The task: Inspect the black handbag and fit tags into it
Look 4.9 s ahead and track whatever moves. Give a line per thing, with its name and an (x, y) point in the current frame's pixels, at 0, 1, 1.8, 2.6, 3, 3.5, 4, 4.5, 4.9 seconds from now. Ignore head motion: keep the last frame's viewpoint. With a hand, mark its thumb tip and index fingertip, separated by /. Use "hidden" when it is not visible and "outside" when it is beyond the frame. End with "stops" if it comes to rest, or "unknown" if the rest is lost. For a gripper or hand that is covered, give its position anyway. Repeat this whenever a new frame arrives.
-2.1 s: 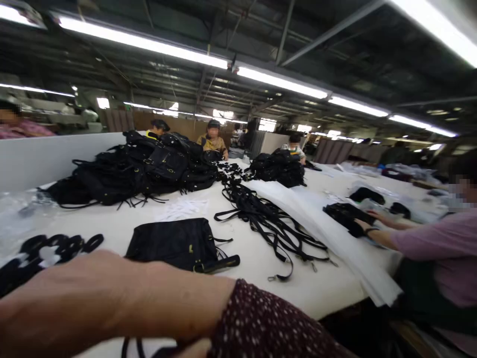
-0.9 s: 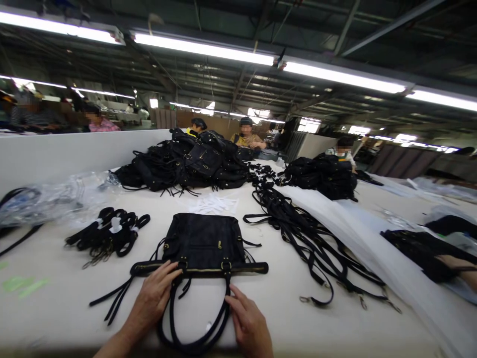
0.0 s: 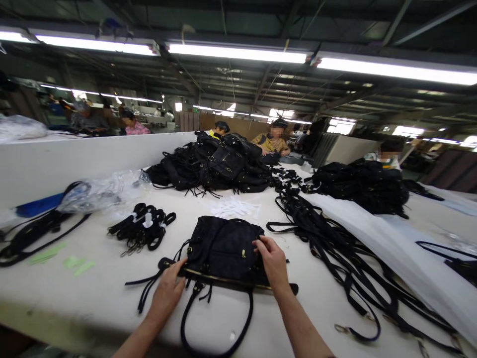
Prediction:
black handbag with gold hardware: (225, 254) (231, 254) (232, 256) (210, 264) (216, 261) (215, 259) (217, 261) (223, 261) (242, 244)
left hand: (181, 276)/(185, 259) (162, 276)/(164, 271) (178, 290)/(181, 292) (146, 283)/(148, 266) (206, 288)/(219, 272) (208, 261)/(210, 263) (217, 232)/(224, 233) (221, 238)/(227, 240) (221, 232)/(220, 230)
right hand: (259, 242)/(257, 240) (180, 282)/(176, 281) (187, 289)/(186, 304) (270, 288)/(270, 299) (247, 304)/(241, 304) (237, 291)/(235, 292) (234, 302)/(231, 307) (256, 280)/(249, 283) (262, 204)/(255, 201)

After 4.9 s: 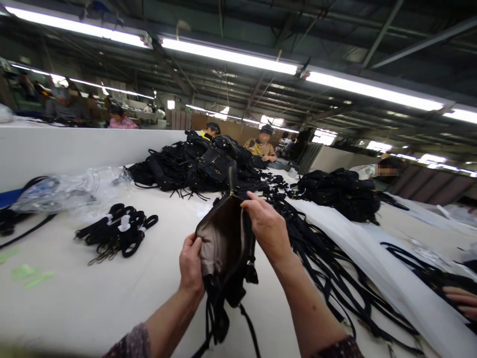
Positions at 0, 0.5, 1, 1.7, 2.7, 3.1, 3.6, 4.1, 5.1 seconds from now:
black handbag with gold hardware: (226, 249) (217, 277) (218, 278) (223, 280) (204, 282) (195, 281) (190, 269) (187, 269) hidden
right hand: (247, 209)/(241, 206) (178, 297)/(177, 303) (237, 325)/(226, 307) (240, 354)/(225, 343) (217, 345)/(215, 337) (233, 303)/(229, 303) (231, 278)/(230, 282) unknown

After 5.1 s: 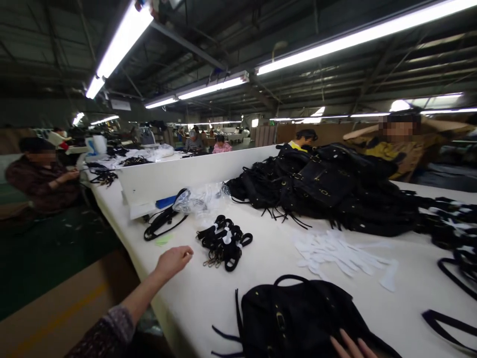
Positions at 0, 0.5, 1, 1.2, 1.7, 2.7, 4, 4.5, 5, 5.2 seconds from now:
small green tag: (179, 265) (180, 264) (251, 351) outside outside outside outside outside outside outside
left hand: (192, 257)/(195, 256) (178, 268)/(177, 262) unknown

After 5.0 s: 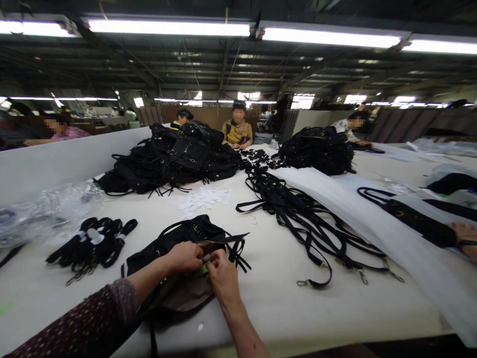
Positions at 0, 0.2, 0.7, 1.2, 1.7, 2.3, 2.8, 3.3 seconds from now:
black handbag with gold hardware: (183, 264) (181, 264) (178, 263) (175, 262) (171, 261) (172, 256) (170, 252) (169, 257)
left hand: (197, 262)/(197, 265) (197, 262)/(197, 265) (194, 263)/(196, 266) (193, 262)/(194, 265) (177, 272)/(188, 270) (171, 267)/(184, 265) stops
right hand: (212, 263)/(210, 259) (207, 268)/(201, 268) (213, 279)/(204, 269) (204, 285)/(196, 274) (207, 282)/(201, 283) (185, 280)/(184, 281) (189, 269)/(185, 270) (206, 256)/(204, 255)

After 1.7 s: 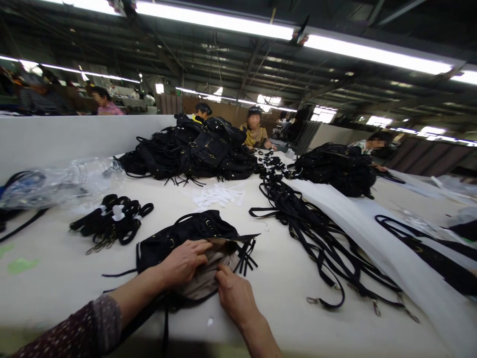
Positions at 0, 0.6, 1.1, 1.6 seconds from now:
left hand: (195, 266)/(205, 266) (189, 260)/(201, 260) stops
right hand: (223, 282)/(216, 281) (201, 275)/(198, 276) (206, 265)/(201, 265) (224, 256)/(221, 255)

